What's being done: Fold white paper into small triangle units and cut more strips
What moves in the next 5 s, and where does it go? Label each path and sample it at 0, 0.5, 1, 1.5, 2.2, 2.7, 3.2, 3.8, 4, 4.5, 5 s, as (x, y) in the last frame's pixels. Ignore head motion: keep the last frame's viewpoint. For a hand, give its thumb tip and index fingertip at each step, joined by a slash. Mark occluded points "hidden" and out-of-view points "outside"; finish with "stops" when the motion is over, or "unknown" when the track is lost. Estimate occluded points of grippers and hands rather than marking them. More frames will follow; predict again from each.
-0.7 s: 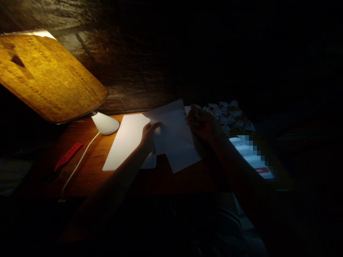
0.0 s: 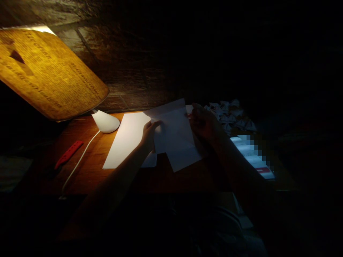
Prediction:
white paper sheet with creases: (173, 127) (173, 127) (174, 129) (176, 128) (176, 125) (174, 114) (173, 113) (172, 109) (172, 113) (170, 118) (176, 164)
left hand: (161, 122)/(159, 123) (162, 119)/(160, 123) (163, 118)/(160, 122) (160, 124)/(161, 121) (166, 125)/(163, 119) (163, 120)/(159, 121) (164, 120)/(162, 120) (163, 121)/(156, 120) (162, 120)/(152, 113) (161, 120)/(158, 120) (172, 157)/(174, 152)
right hand: (193, 112)/(193, 106) (191, 111)/(191, 108) (179, 126)/(181, 126) (186, 119)/(184, 119) (184, 120)/(184, 117) (179, 128)/(179, 119) (182, 118)/(185, 119) (182, 118)/(193, 115) (177, 124)/(187, 115) (177, 126)/(180, 116) (177, 132)/(180, 134)

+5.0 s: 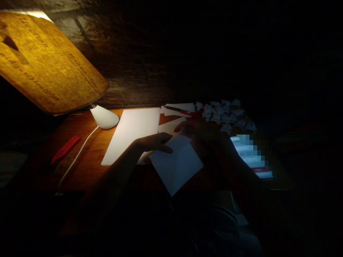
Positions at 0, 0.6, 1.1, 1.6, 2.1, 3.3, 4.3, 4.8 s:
white paper sheet with creases: (176, 161) (175, 137) (175, 135) (175, 138) (174, 140) (173, 152) (173, 151) (170, 145)
left hand: (172, 154)/(175, 150) (168, 122)/(163, 118) (170, 124)/(166, 123) (170, 124)/(167, 121) (171, 123)/(168, 124) (175, 127)/(169, 133) (173, 129)/(170, 131) (170, 126)/(165, 128)
right hand: (178, 129)/(181, 132) (180, 121)/(184, 116) (177, 126)/(182, 119) (175, 128)/(181, 124) (177, 123)/(180, 122) (178, 131)/(179, 134) (177, 132)/(180, 135) (179, 128)/(182, 131)

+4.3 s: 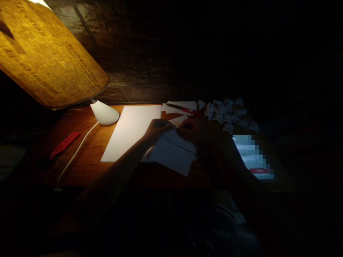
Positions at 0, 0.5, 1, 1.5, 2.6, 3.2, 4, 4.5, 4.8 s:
white paper sheet with creases: (174, 149) (171, 143) (170, 137) (171, 136) (173, 131) (173, 131) (171, 140) stops
left hand: (175, 127)/(172, 129) (172, 124)/(166, 126) (166, 118)/(160, 122) (170, 122)/(165, 121) (166, 119)/(160, 119) (161, 112)/(153, 119) (172, 122)/(169, 120) stops
right hand: (178, 130)/(181, 133) (180, 126)/(184, 129) (184, 121)/(186, 124) (181, 123)/(183, 124) (183, 116)/(187, 118) (188, 112)/(193, 118) (179, 126)/(183, 128) (176, 127)/(182, 130) (178, 124)/(184, 129)

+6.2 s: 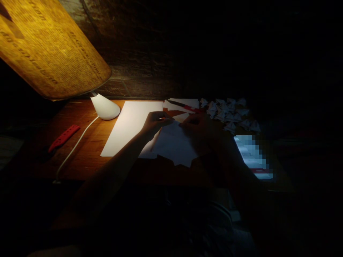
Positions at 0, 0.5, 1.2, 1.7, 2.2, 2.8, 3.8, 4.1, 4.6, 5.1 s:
white paper sheet with creases: (173, 143) (173, 144) (175, 151) (170, 141) (168, 142) (173, 144) (174, 141) stops
left hand: (173, 121)/(170, 121) (173, 120)/(169, 120) (177, 126)/(173, 126) (168, 118)/(166, 118) (176, 130)/(183, 122) (178, 136)/(186, 125) (179, 143)/(189, 131) (179, 144)/(189, 133) stops
right hand: (179, 125)/(181, 127) (181, 126)/(183, 128) (177, 128)/(178, 129) (181, 124)/(184, 128) (187, 130)/(189, 130) (179, 158)/(182, 136) (190, 145)/(188, 137) (191, 145)/(186, 141) (196, 150)/(189, 154) (194, 149)/(188, 150)

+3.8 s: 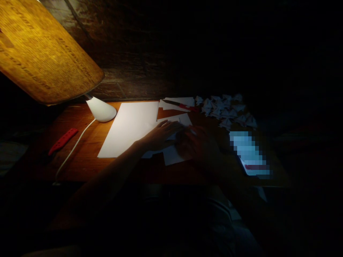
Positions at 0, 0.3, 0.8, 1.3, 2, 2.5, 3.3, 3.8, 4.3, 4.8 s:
left hand: (175, 142)/(184, 129) (174, 143)/(184, 132) (174, 142)/(184, 133) (174, 142)/(183, 134) (179, 135)/(182, 121) (179, 133)/(181, 118) (175, 134)/(182, 126) (176, 133)/(182, 120) (173, 129)/(177, 116) (163, 120)/(165, 109)
right hand: (184, 143)/(182, 136) (186, 144)/(181, 139) (192, 149)/(184, 152) (189, 147)/(183, 149) (188, 148)/(180, 147) (186, 148)/(181, 151) (182, 143)/(182, 144) (179, 153)/(182, 155) (167, 151)/(178, 139) (184, 137)/(183, 128)

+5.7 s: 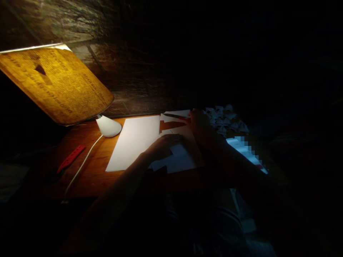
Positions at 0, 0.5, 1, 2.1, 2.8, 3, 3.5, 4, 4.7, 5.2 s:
red-handled knife: (180, 117) (185, 111) (202, 172) (202, 167) (205, 160) (203, 159) (194, 152) (198, 149) (198, 142) (195, 142)
right hand: (187, 121)/(188, 118) (194, 118)/(194, 115) (221, 183)/(216, 178) (203, 171)/(200, 165) (213, 167)/(210, 163) (207, 162)/(201, 157) (203, 155)/(196, 151) (204, 153)/(198, 150) (203, 147)/(198, 145) (202, 148)/(198, 146)

